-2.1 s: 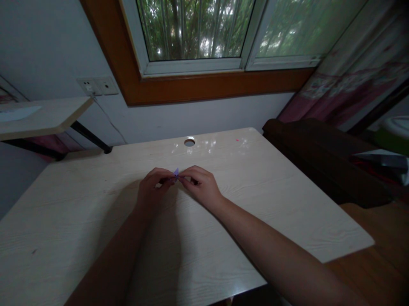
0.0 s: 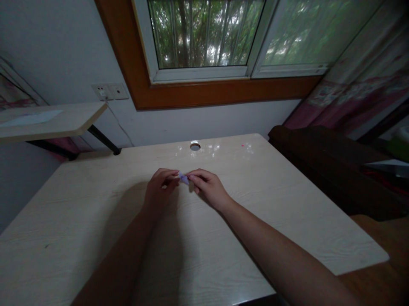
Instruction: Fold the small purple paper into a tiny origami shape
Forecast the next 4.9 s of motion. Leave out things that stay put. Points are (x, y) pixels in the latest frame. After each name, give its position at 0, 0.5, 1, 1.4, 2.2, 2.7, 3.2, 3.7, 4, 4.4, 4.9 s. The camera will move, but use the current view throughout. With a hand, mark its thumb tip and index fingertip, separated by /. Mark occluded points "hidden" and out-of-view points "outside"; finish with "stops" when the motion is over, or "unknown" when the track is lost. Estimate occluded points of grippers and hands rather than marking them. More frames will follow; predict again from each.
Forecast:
small purple origami paper: (184, 178) (194, 178) (190, 180) (185, 176) (185, 177) (183, 181) (183, 179) (184, 180) (186, 180) (186, 179) (182, 183)
left hand: (178, 180)/(178, 173) (180, 182)/(181, 176) (181, 185)/(184, 183) (178, 182)/(181, 181) (179, 179)/(181, 177) (180, 181)/(179, 181) (178, 180)/(178, 181) (180, 180)/(179, 181) (180, 180)/(178, 177) (179, 178)/(176, 178) (182, 183)/(180, 181)
right hand: (191, 177)/(186, 177) (196, 175)/(196, 177) (193, 174)/(189, 175) (191, 175)/(190, 174) (190, 178)/(189, 178) (189, 179)/(188, 180) (189, 178)/(187, 179) (188, 180)/(187, 182) (190, 180)/(189, 182) (192, 180)/(188, 180) (190, 188)/(184, 186)

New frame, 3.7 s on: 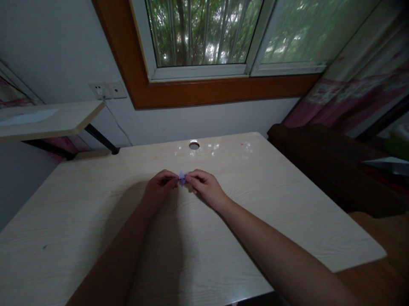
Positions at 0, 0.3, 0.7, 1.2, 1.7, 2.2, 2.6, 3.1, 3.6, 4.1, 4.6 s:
right hand: (187, 179)/(186, 181) (188, 178)/(188, 181) (190, 179)/(187, 179) (188, 186)/(182, 185) (187, 185)/(184, 183) (188, 181)/(188, 182) (188, 185)/(185, 183) (186, 183)/(185, 183) (186, 182)/(185, 182) (185, 182)/(184, 181) (188, 179)/(186, 172)

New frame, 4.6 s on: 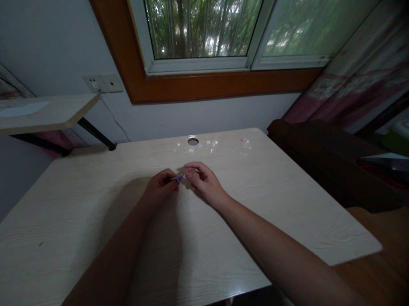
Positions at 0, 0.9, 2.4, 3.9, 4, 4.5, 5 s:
left hand: (180, 182)/(177, 184) (179, 182)/(177, 183) (183, 180)/(178, 178) (182, 180)/(179, 173) (182, 179)/(179, 172) (182, 178)/(177, 173) (181, 177)/(181, 177)
right hand: (186, 175)/(184, 168) (185, 178)/(185, 178) (186, 178)/(185, 180) stops

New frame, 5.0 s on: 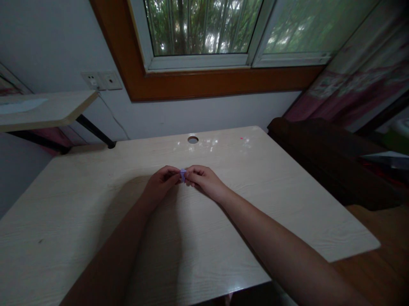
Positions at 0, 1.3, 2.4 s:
right hand: (185, 175)/(186, 179) (185, 174)/(185, 173) (185, 175)/(186, 171)

